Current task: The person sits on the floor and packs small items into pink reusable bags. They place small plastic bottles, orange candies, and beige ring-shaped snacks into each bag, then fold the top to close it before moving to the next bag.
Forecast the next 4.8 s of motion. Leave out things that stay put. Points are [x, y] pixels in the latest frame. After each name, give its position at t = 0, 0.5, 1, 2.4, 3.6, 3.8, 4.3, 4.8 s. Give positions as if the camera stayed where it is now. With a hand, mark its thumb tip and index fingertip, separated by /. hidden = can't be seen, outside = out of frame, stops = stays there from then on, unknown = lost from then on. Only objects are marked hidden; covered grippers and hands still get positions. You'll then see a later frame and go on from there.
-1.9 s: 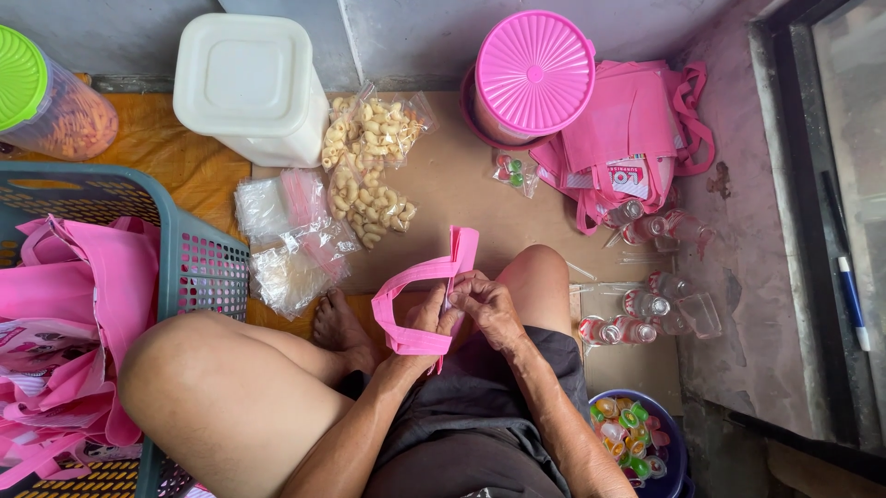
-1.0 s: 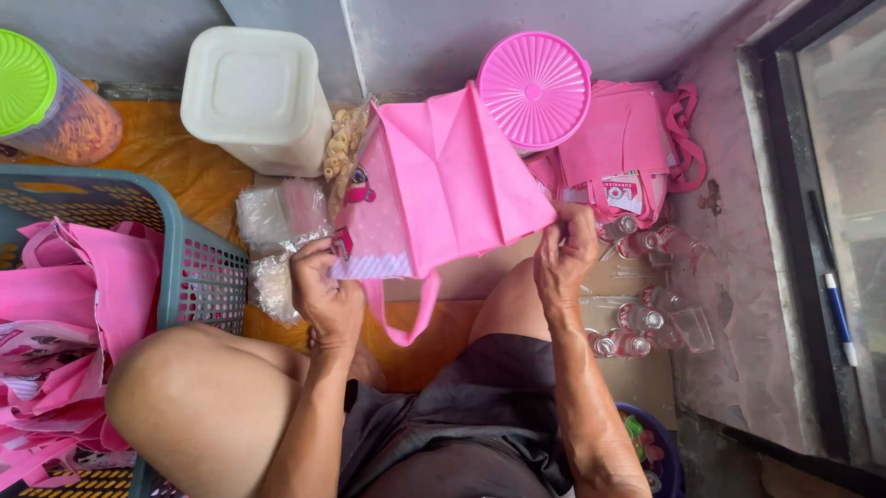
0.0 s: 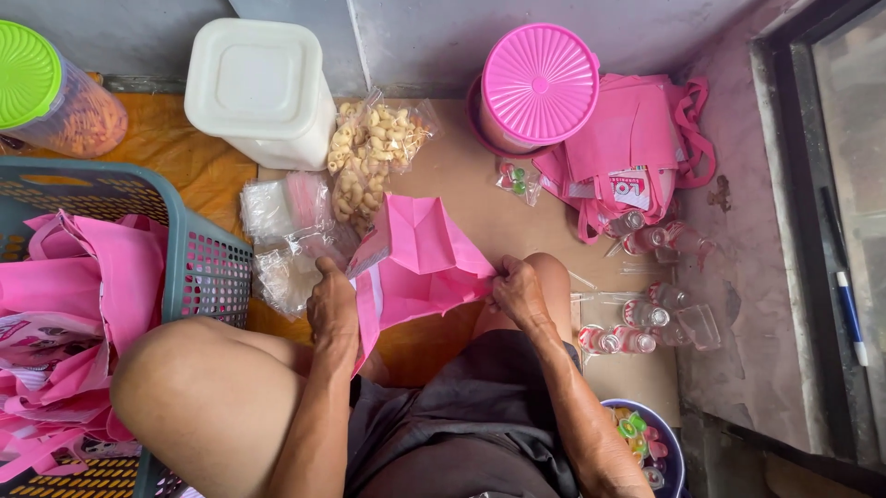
pink reusable bag: [419, 266] [414, 285] [418, 289] [400, 299] [418, 195] [455, 204] [411, 204] [436, 309]
left hand: [350, 289]/[336, 278] [352, 295]/[361, 289] [355, 291]/[345, 278] [354, 288]/[338, 302] [351, 255]/[342, 227] [361, 252]/[340, 233] [354, 258]/[337, 238] [394, 317]/[395, 295]
right hand: [500, 283]/[486, 282] [485, 300]/[472, 298] [484, 299]/[475, 288] [459, 316]/[448, 321] [502, 246]/[499, 244] [529, 239]/[524, 240] [518, 256]/[512, 239] [507, 287]/[507, 281]

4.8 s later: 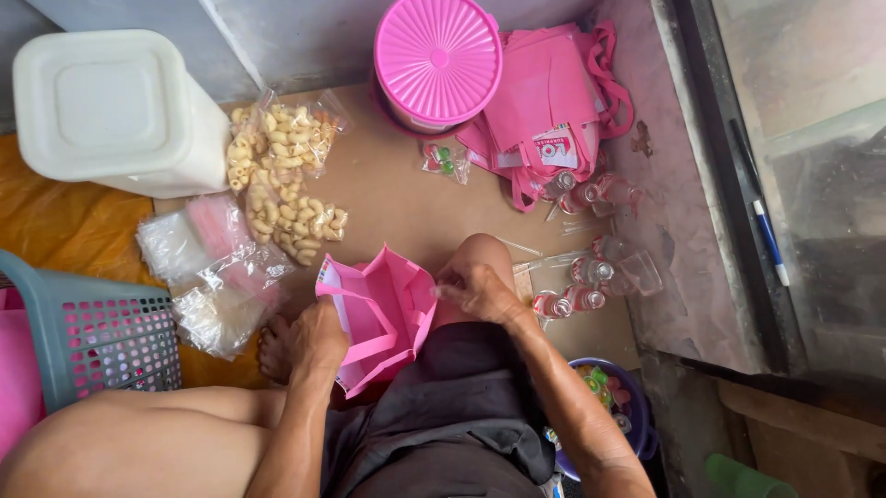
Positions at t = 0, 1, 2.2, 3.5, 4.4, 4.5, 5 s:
pink reusable bag: [377, 315] [362, 293] [356, 295] [349, 296] [355, 279] [357, 281] [357, 289]
small plastic bottle: [620, 194] [458, 222] hidden hidden hidden hidden hidden
packet of orange snacks: hidden hidden hidden hidden [303, 124] [303, 124] [344, 234]
left hand: [332, 334]/[330, 310] [326, 310]/[321, 277] [311, 323]/[312, 281] [301, 333]/[296, 286] [313, 319]/[312, 273] [312, 321]/[316, 278] [311, 327]/[301, 267]
right hand: [441, 282]/[440, 274] [476, 228]/[483, 212] [426, 184]/[430, 149] [402, 332]/[397, 314] [327, 122]/[336, 120] [322, 126]/[326, 125] [361, 214]/[367, 205]

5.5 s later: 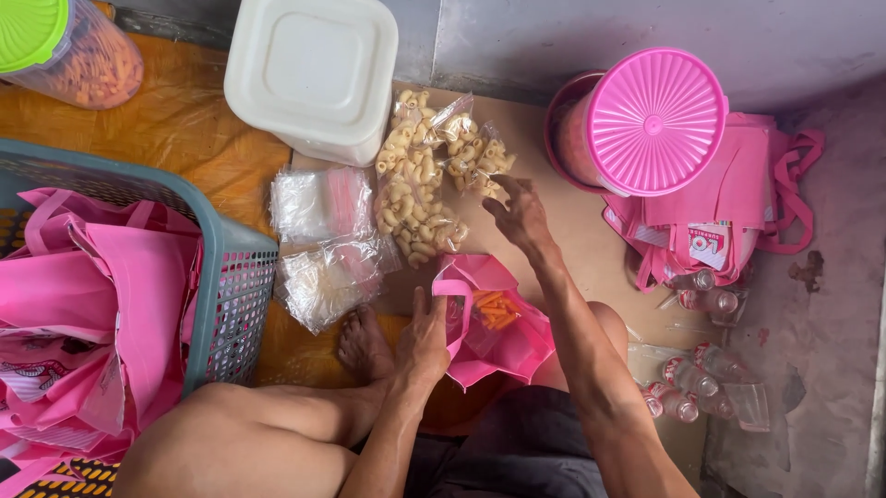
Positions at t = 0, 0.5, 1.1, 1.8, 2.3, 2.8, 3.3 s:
pink reusable bag: [490, 325] [487, 329] [481, 332] [499, 343] [489, 333] stops
packet of beige ring snacks: [491, 169] [512, 199] [473, 308] [473, 308] [473, 308] hidden hidden
left hand: [437, 350]/[444, 288] [449, 324]/[444, 302] [441, 346]/[440, 316] [461, 341]/[452, 315] [463, 333]/[454, 325] [472, 328]/[464, 322] [473, 330]/[469, 325]
right hand: [483, 202]/[491, 180] [507, 218]/[513, 211] [506, 345]/[529, 324] [526, 344]/[547, 333] [519, 336]/[515, 335] [493, 341]/[485, 337] [491, 348]/[484, 337]

